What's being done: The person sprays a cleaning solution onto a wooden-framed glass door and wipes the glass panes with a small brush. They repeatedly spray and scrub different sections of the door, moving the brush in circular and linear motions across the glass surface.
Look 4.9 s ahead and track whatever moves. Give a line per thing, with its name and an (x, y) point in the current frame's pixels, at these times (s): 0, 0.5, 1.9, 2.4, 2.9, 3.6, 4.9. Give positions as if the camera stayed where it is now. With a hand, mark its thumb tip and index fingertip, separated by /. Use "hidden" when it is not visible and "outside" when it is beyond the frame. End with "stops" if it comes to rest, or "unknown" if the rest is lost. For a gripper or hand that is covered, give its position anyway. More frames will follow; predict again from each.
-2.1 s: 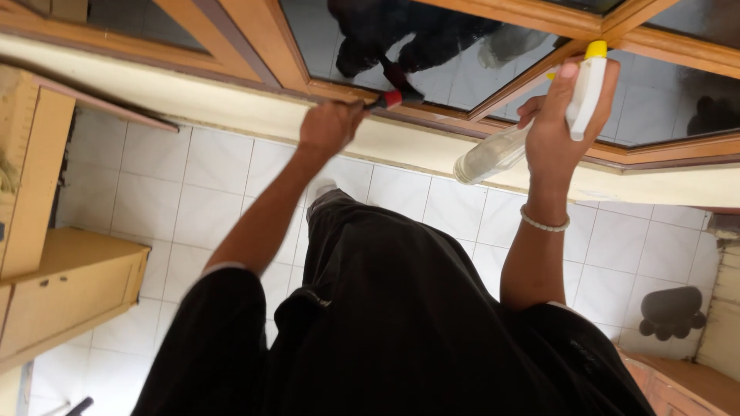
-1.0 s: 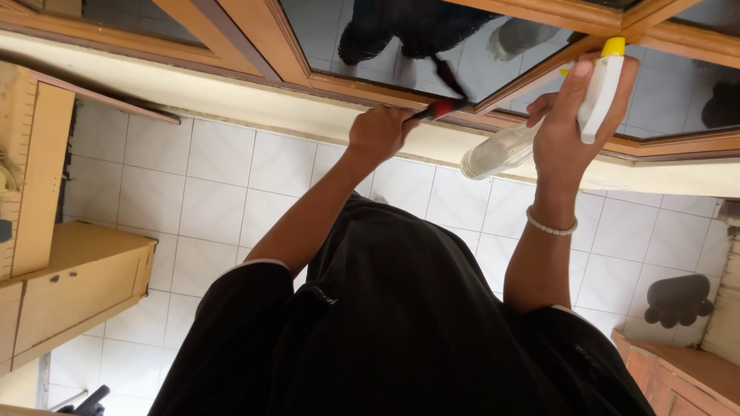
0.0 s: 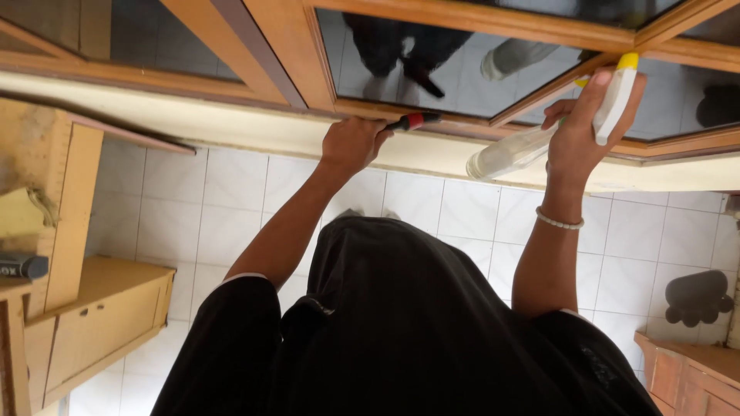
small black brush with red collar: (408, 121) (405, 92) (404, 112) (431, 116) (327, 118) (334, 130) (403, 115)
clear spray bottle with white and yellow trigger head: (548, 135) (536, 127) (544, 123) (548, 122) (539, 123) stops
left hand: (390, 134)/(381, 131) (381, 112)/(377, 103) (388, 122)/(380, 118) (415, 127)/(405, 129) (320, 137)/(317, 146) (330, 151)/(336, 167) (389, 140)/(391, 154)
right hand: (605, 72)/(596, 85) (602, 71)/(597, 67) (607, 79)/(599, 72) stops

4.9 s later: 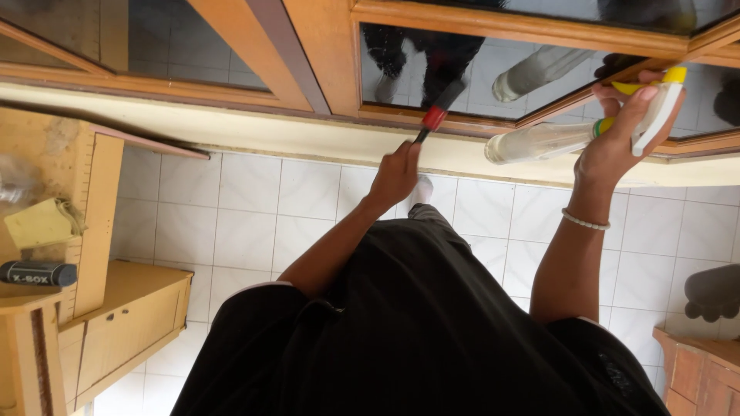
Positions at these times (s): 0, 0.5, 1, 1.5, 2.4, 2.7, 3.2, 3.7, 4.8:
small black brush with red collar: (430, 124) (435, 128) (459, 116) (511, 99) (535, 99) (567, 77) (533, 96) (482, 125) (381, 105)
clear spray bottle with white and yellow trigger head: (580, 132) (582, 133) (586, 131) (591, 130) (604, 133) (638, 139) (591, 163) (575, 153) (555, 146)
left hand: (416, 149)/(418, 162) (420, 148)/(413, 161) (439, 134)/(431, 142) (485, 118)/(462, 129) (509, 115)/(480, 127) (534, 108)/(514, 111) (506, 114)/(479, 130) (468, 134)/(456, 135) (366, 123)/(360, 133)
right hand: (649, 90)/(646, 81) (649, 91)/(640, 83) (651, 89)/(644, 81) (655, 88)/(643, 79) (662, 84)/(648, 74) (720, 98)/(705, 84) (645, 119)/(624, 109) (599, 115)/(634, 78) (587, 108)/(589, 94)

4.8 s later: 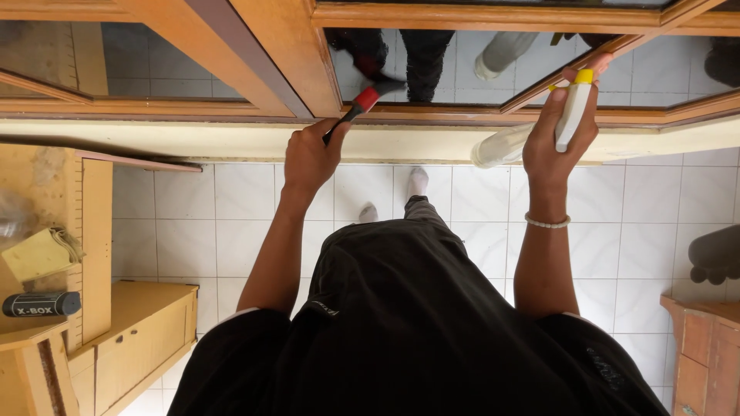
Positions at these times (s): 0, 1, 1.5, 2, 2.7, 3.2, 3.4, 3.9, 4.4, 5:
small black brush with red collar: (360, 105) (434, 94) (464, 96) (462, 113) (511, 88) (491, 100) (529, 63) (523, 80) (355, 89) (399, 80)
clear spray bottle with white and yellow trigger head: (535, 133) (536, 132) (543, 128) (547, 127) (556, 129) (560, 132) (556, 133) (553, 133) stops
left hand: (345, 125)/(342, 135) (414, 116)/(416, 120) (444, 118)/(446, 112) (447, 123)/(441, 130) (488, 108)/(482, 125) (473, 117)/(464, 135) (500, 92)/(500, 105) (499, 102)/(492, 119) (365, 121)/(379, 130) (394, 113)/(407, 117)
right hand: (564, 91)/(565, 77) (564, 91)/(563, 74) (564, 88)/(567, 72) (567, 91)/(568, 75) (581, 94)/(611, 56) (585, 93)/(605, 58) (583, 95)/(601, 60) (580, 92)/(602, 58) (579, 97)/(603, 60) (576, 98)/(603, 61)

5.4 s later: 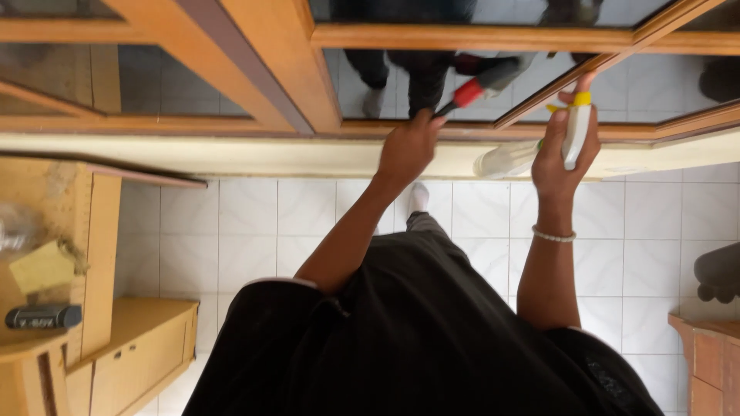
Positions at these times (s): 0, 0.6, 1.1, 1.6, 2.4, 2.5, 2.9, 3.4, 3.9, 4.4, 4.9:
small black brush with red collar: (460, 98) (426, 111) (456, 114) (461, 120) (389, 130) (454, 132) (377, 131) (407, 136) (435, 142) (394, 132) (479, 94)
clear spray bottle with white and yellow trigger head: (540, 147) (536, 149) (556, 146) (563, 148) (566, 154) (563, 153) (560, 155) (562, 156) (555, 155) (564, 156) (565, 156)
left hand: (442, 124)/(429, 129) (410, 140)/(419, 134) (444, 137)/(440, 142) (451, 143)/(441, 148) (400, 153)/(407, 161) (447, 157)/(439, 163) (391, 150)/(404, 156) (413, 167)/(408, 157) (432, 173)/(430, 167) (404, 155)/(410, 163) (486, 126)/(482, 129)
right hand: (562, 113)/(590, 80) (560, 114)/(589, 81) (573, 121)/(563, 106) (568, 117)/(597, 83) (567, 121)/(601, 86) (565, 122)/(597, 87) (566, 120)/(580, 90) (576, 122)/(562, 105) (567, 125)/(556, 109) (577, 125)/(561, 112) (580, 122)/(564, 110)

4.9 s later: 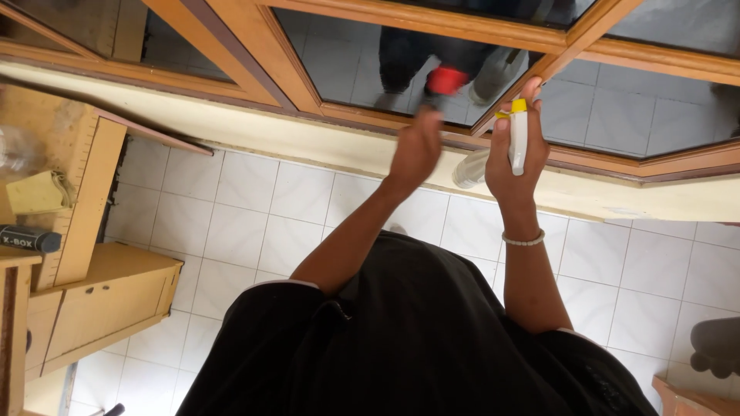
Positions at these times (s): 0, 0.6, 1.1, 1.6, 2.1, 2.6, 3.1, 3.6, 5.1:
small black brush with red collar: (441, 89) (490, 104) (427, 138) (347, 151) (300, 157) (237, 152) (233, 145) (239, 147) (237, 153)
clear spray bottle with white and yellow trigger head: (494, 155) (495, 159) (486, 168) (417, 196) (280, 161) (216, 168) (269, 200) (202, 181) (228, 200)
left hand: (443, 122)/(442, 126) (476, 132)/(467, 150) (415, 163)/(418, 177) (346, 177)/(360, 184) (301, 182)/(316, 189) (231, 176)/(246, 186) (226, 169)/(240, 180) (231, 174)/(241, 171) (243, 208)/(246, 191)
right hand: (506, 120)/(501, 108) (506, 126)/(501, 113) (489, 132)/(488, 118) (405, 165)/(397, 162) (253, 120)/(250, 105) (197, 107)/(214, 120) (264, 154)/(268, 175) (197, 153)/(211, 145) (181, 225)/(209, 170)

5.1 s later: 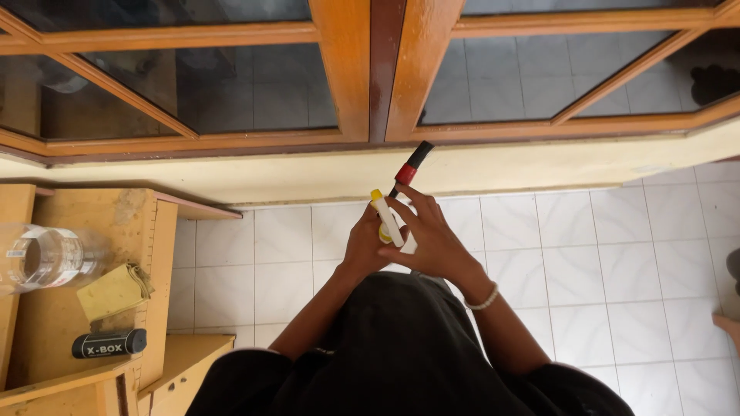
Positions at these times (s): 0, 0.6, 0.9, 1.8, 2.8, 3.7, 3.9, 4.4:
small black brush with red collar: (402, 179) (428, 170) (459, 126) (458, 33) (405, 129) (426, 113) (400, 139) (431, 120)
clear spray bottle with white and yellow trigger head: (388, 229) (405, 232) (384, 225) (380, 213) (364, 209) stops
left hand: (411, 230)/(399, 216) (420, 248)/(412, 241) (404, 229)/(401, 216) (404, 211)/(385, 166) (385, 207)/(364, 166) (385, 212)/(363, 172) stops
right hand: (376, 257)/(386, 200) (411, 192)/(417, 186) (465, 135)/(454, 131) (470, 58)/(463, 44) (409, 137)/(407, 134) (426, 131)/(421, 114) (407, 151)/(401, 144) (432, 138)/(427, 124)

